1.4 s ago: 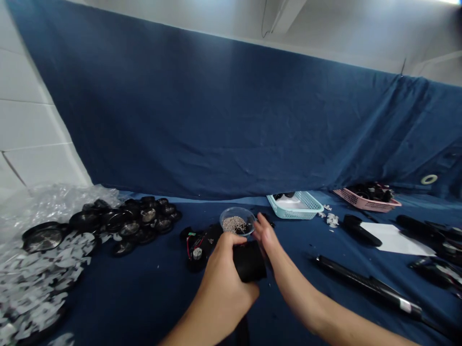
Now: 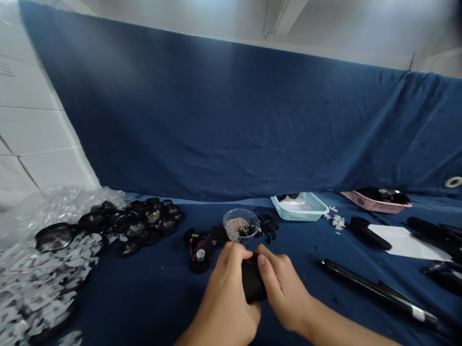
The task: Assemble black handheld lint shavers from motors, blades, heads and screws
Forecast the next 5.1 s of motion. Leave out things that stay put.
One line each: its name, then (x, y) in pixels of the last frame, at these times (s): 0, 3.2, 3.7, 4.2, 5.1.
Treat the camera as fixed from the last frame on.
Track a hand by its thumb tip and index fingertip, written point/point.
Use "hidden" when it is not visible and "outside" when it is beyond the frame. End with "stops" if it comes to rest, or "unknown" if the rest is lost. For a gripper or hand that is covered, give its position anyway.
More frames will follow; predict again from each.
black lint shaver body: (252, 282) (323, 309) outside (266, 326) (271, 340)
left hand: (246, 295)/(253, 260) (267, 280)/(281, 259) outside/(329, 329) (263, 289)/(265, 276) (280, 307)/(280, 286)
right hand: (258, 259)/(257, 275) (342, 315)/(321, 289) unknown

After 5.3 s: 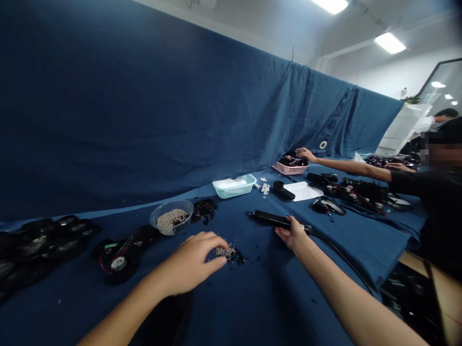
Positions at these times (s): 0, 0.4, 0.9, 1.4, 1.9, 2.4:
black electric screwdriver: (278, 223) (293, 205) (317, 188) (315, 191) (339, 237) (337, 270)
tiny black screw: hidden hidden hidden (264, 202) (251, 237) (243, 254)
left hand: (226, 259)/(229, 253) (263, 244)/(260, 239) (258, 201)/(256, 201) (266, 204)/(264, 203) (249, 239)/(254, 214) (237, 253)/(247, 227)

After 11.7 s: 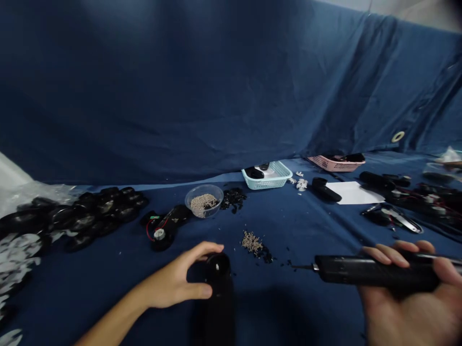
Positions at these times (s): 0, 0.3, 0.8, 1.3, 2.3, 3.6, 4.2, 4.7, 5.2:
black lint shaver body: (216, 296) (232, 287) (232, 287) (232, 287) (232, 287) (232, 287) (214, 314) (177, 331) (187, 317)
black electric screwdriver: (386, 271) (390, 265) (391, 265) (395, 269) (392, 272) (412, 288) (399, 283) (367, 278) (339, 289)
tiny black screw: hidden hidden hidden (289, 266) (282, 268) (270, 279) (266, 278) (241, 284) hidden
left hand: (213, 288)/(222, 251) (268, 262)/(273, 256) (290, 259)/(284, 258) (281, 256)/(277, 254) (283, 270)/(282, 269) (227, 273)/(218, 235) (216, 280)/(219, 250) (187, 286)/(204, 263) outside/(195, 305)
right hand: (430, 267)/(429, 249) (415, 258)/(414, 244) (418, 256)/(415, 244) (434, 259)/(424, 243) (438, 262)/(427, 246) outside/(460, 255) (448, 281)/(439, 251) (405, 268)/(395, 241) (389, 277)/(375, 240)

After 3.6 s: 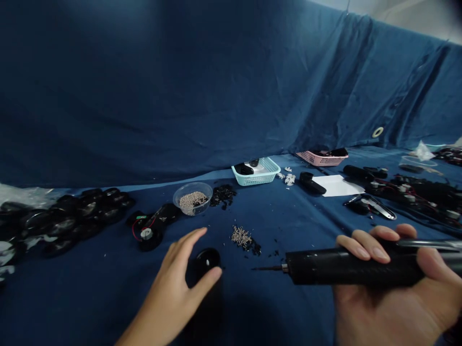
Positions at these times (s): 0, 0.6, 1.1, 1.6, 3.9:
black lint shaver body: (206, 293) (203, 296) (179, 307) (185, 308) (184, 328)
black electric screwdriver: (375, 266) (366, 262) (338, 260) (312, 272) (278, 311)
tiny black screw: (254, 269) (251, 268) (226, 276) hidden hidden
left hand: (214, 266)/(205, 231) (201, 274)/(207, 246) (171, 282)/(190, 258) (179, 343)/(180, 299) outside/(187, 328)
right hand: (420, 257)/(414, 234) (403, 257)/(398, 232) (368, 248)/(362, 225) (353, 256)/(343, 225) (324, 300)/(339, 289)

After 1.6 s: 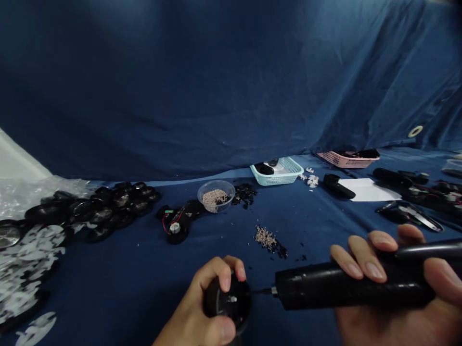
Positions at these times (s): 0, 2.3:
black lint shaver body: (228, 303) (227, 318)
black electric screwdriver: (372, 282) (341, 321)
left hand: (229, 337)/(221, 293) outside/(231, 323)
right hand: (432, 270)/(412, 234) (407, 317)/(427, 307)

